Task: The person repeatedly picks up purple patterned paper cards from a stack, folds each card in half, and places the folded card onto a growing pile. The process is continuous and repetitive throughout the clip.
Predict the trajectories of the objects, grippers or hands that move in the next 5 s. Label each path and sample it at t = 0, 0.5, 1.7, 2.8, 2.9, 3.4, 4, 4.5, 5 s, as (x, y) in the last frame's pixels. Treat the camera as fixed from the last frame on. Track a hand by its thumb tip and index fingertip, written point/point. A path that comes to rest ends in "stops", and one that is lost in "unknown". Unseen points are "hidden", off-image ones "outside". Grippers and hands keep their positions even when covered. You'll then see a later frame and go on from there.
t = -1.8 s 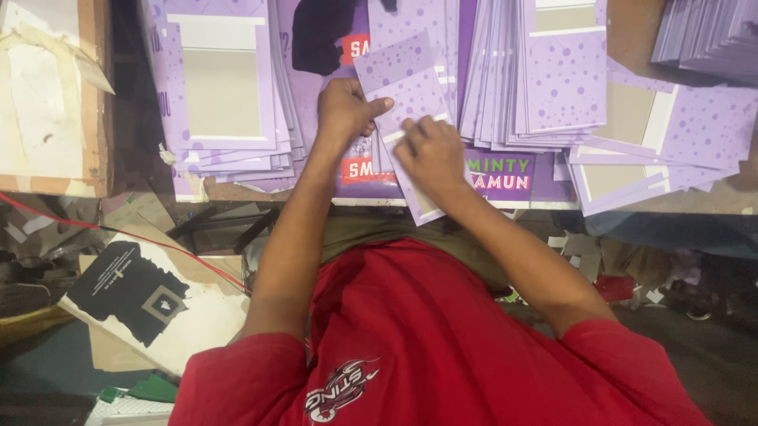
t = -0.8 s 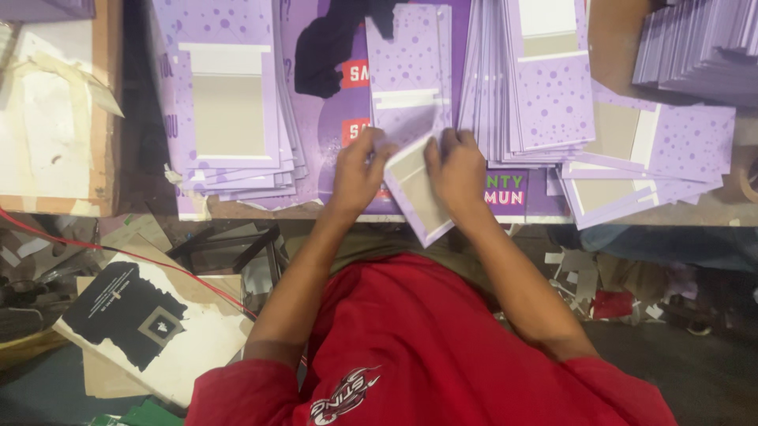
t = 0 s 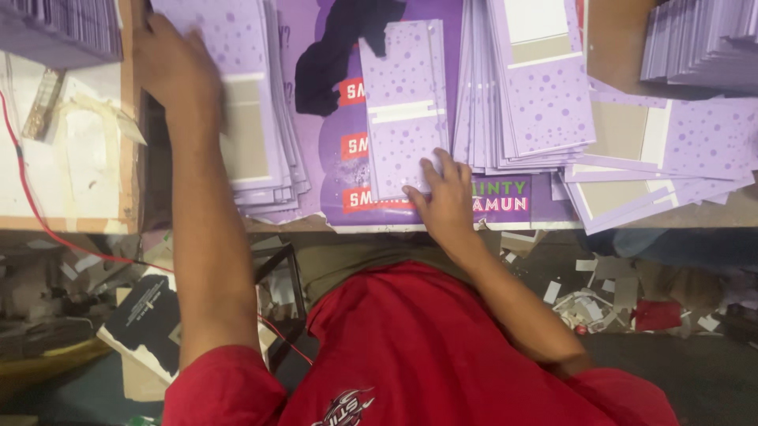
purple dotted card with white stripe: (400, 111) (410, 112) (417, 116) (425, 105) (426, 100) (422, 111) (414, 99) (417, 98) (419, 33)
purple dotted card with grey stripe: hidden hidden hidden (431, 122) (432, 124) (442, 138) (461, 136) (483, 133) (459, 128)
left hand: (183, 20)/outside (412, 129)/(379, 111) (411, 130)/(383, 101) (413, 122)/(395, 94) (407, 119)/(396, 106) (403, 149)/(405, 132) (393, 147)/(398, 123) (391, 155)/(392, 122) (379, 102)/(373, 79)
right hand: (407, 191)/(424, 161) (409, 195)/(445, 152) (400, 184)/(413, 146) (431, 122)/(436, 86) (437, 116)/(438, 85) (445, 58)/(457, 34) (469, 49)/(463, 29) (482, 46)/(467, 21) (487, 19)/(458, 49)

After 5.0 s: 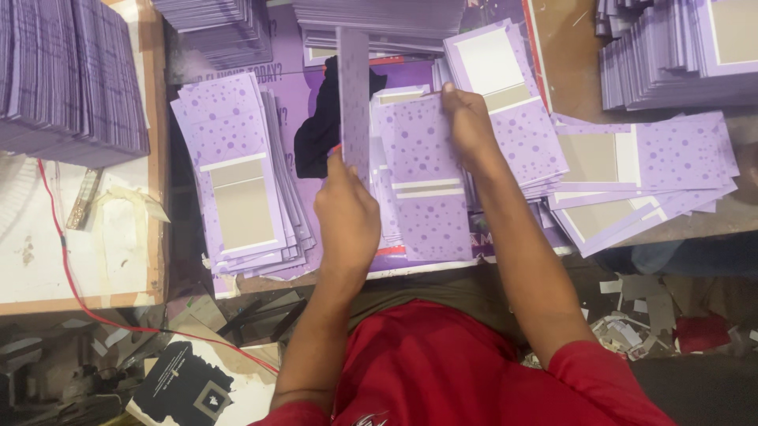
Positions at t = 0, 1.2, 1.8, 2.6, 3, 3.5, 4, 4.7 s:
purple dotted card with white stripe: (354, 136) (405, 175) (407, 176) (406, 168) (384, 199) (394, 181) (388, 179) (414, 200)
purple dotted card with grey stripe: (428, 183) (382, 212) (382, 212) (382, 212) (382, 212) (382, 212) (382, 212) hidden
black cloth: (324, 116) (333, 98) (375, 150) (365, 241) (290, 264) (375, 275) (365, 189) (306, 153)
left hand: (352, 171)/(346, 151) (356, 80)/(341, 54) (403, 126)/(392, 108) (356, 211)/(359, 218) (381, 237)/(373, 197) (363, 207)/(376, 212) (392, 176)/(386, 155) (396, 171)/(390, 146)
right hand: (447, 80)/(427, 106) (428, 237)/(426, 225) (426, 241)/(427, 232) (435, 238)/(434, 222) (458, 252)/(439, 231) (431, 223)/(430, 204) (429, 234)/(423, 214) (445, 249)/(444, 221)

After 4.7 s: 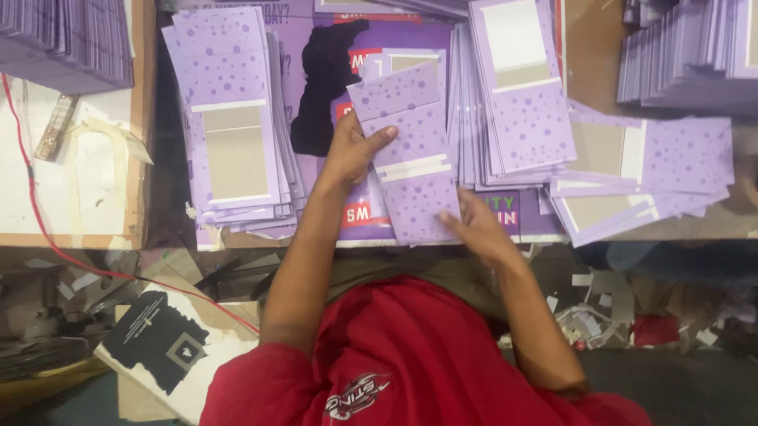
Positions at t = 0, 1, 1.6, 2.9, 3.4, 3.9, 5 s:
purple dotted card with white stripe: (410, 163) (382, 157) (358, 172) (385, 167) (383, 160) (387, 152) (385, 166)
purple dotted card with grey stripe: hidden (433, 154) (392, 154) (362, 74) stops
left hand: (394, 130)/(390, 105) (361, 135)/(357, 120) (329, 162)/(326, 148) (368, 150)/(365, 141) (358, 145)/(358, 134) (357, 138)/(349, 133) (360, 119)/(355, 115)
right hand: (437, 214)/(438, 188) (437, 158)/(447, 138) (419, 182)/(410, 142) (403, 151)/(404, 141) (404, 150)/(414, 138) (407, 139)/(419, 130) (403, 118)/(405, 108)

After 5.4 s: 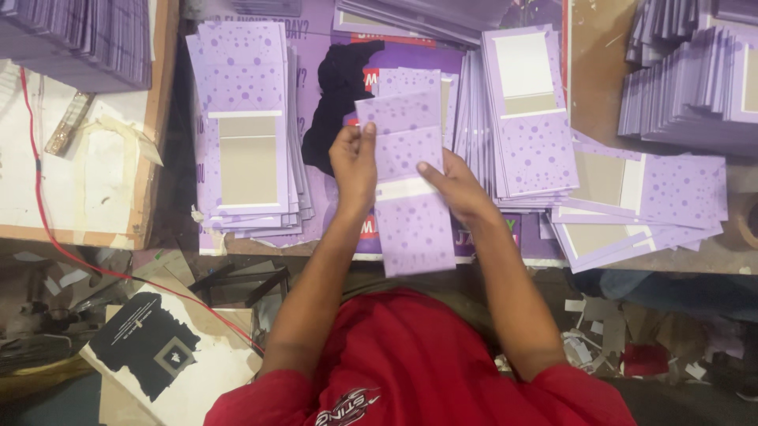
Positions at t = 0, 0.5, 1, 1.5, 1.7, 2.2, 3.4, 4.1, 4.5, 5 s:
purple dotted card with white stripe: (407, 187) (427, 183) (413, 195) (405, 192) (395, 185) (244, 114) stops
purple dotted card with grey stripe: (410, 83) (410, 83) (410, 83) (410, 83) (410, 83) (410, 83) (473, 149) (476, 162) (444, 164) (487, 141)
black cloth: (336, 101) (336, 101) (336, 101) (336, 101) (336, 101) (336, 101) (419, 117) (421, 178) (412, 207) (383, 122)
left hand: (374, 128)/(379, 135) (413, 186)/(412, 150) (388, 186)/(400, 170) (375, 182)/(383, 171) (357, 172)/(364, 171) (229, 107)/(186, 84) (435, 138)/(441, 125) (440, 206)/(443, 192) (435, 227)/(435, 214) (397, 93)/(392, 78)
right hand: (419, 163)/(414, 151) (444, 162)/(447, 143) (429, 184)/(433, 157) (428, 186)/(424, 168) (423, 184)/(416, 167) (388, 211)/(423, 167) (418, 237)/(429, 209) (420, 258)/(429, 224) (430, 237)/(443, 218) (423, 231)/(441, 205)

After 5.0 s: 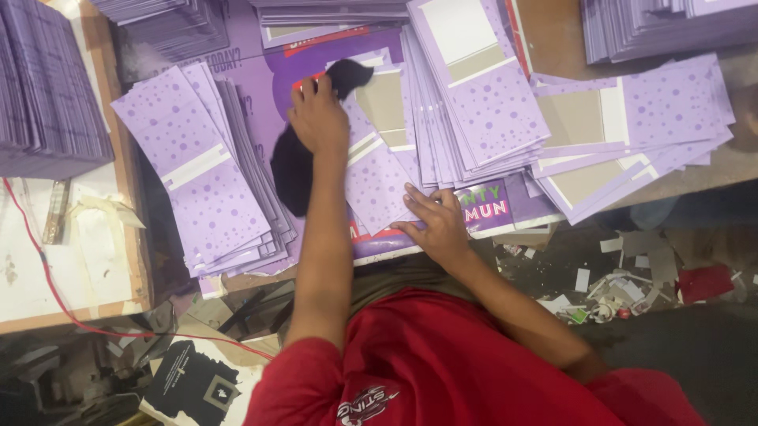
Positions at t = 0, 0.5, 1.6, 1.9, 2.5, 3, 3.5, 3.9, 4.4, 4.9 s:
purple dotted card with grey stripe: (365, 149) (346, 148) (335, 143) (332, 143) (385, 151) (352, 162) (348, 174) (353, 196) (363, 191) (368, 188)
black cloth: (308, 136) (329, 195) (276, 161) stops
left hand: (335, 94)/(325, 81) (351, 168)/(343, 177) (324, 107)/(311, 86) (303, 109)/(291, 93) (393, 226)/(403, 231) (340, 149)/(308, 113) (335, 162)/(327, 150) (346, 147)/(340, 123) (344, 145)/(337, 132) (338, 130)/(336, 120)
right hand: (393, 228)/(406, 197) (392, 223)/(406, 196) (379, 222)/(390, 194) (395, 202)/(440, 163) (440, 158)/(451, 137) (376, 124)/(383, 88) (376, 150)/(380, 134) (373, 156)/(376, 128) (381, 141)/(381, 124) (386, 131)/(381, 121)

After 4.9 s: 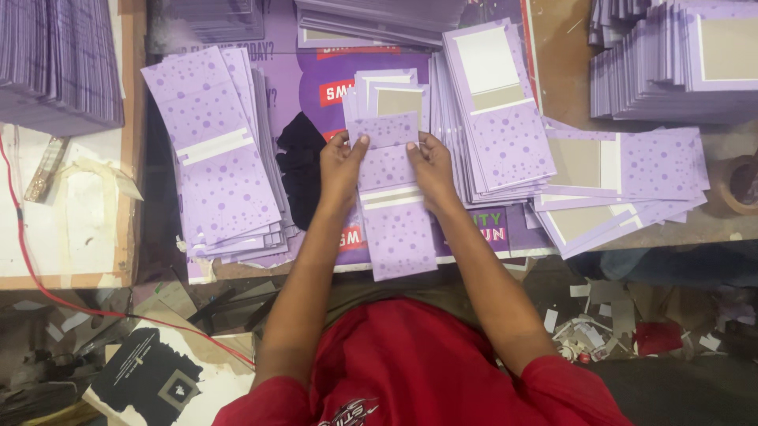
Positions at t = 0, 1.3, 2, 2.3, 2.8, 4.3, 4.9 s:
purple dotted card with grey stripe: (392, 198) (226, 147) (220, 181) stops
purple dotted card with grey panel: (399, 106) (399, 106) (415, 149) (414, 188) (403, 230) (393, 172) (386, 174)
black cloth: (301, 166) (301, 166) (301, 166) (301, 166) (301, 166) hidden (342, 116)
left hand: (366, 141)/(366, 132) (178, 87)/(151, 87) (408, 189)/(387, 181) (360, 229)/(356, 214) (378, 152)/(357, 126) unknown
right hand: (410, 149)/(405, 140) (381, 237)/(409, 184) (408, 219)/(419, 202) (424, 242)/(462, 227) (458, 279)/(457, 255) (424, 258)/(412, 227) (414, 255)/(406, 230)

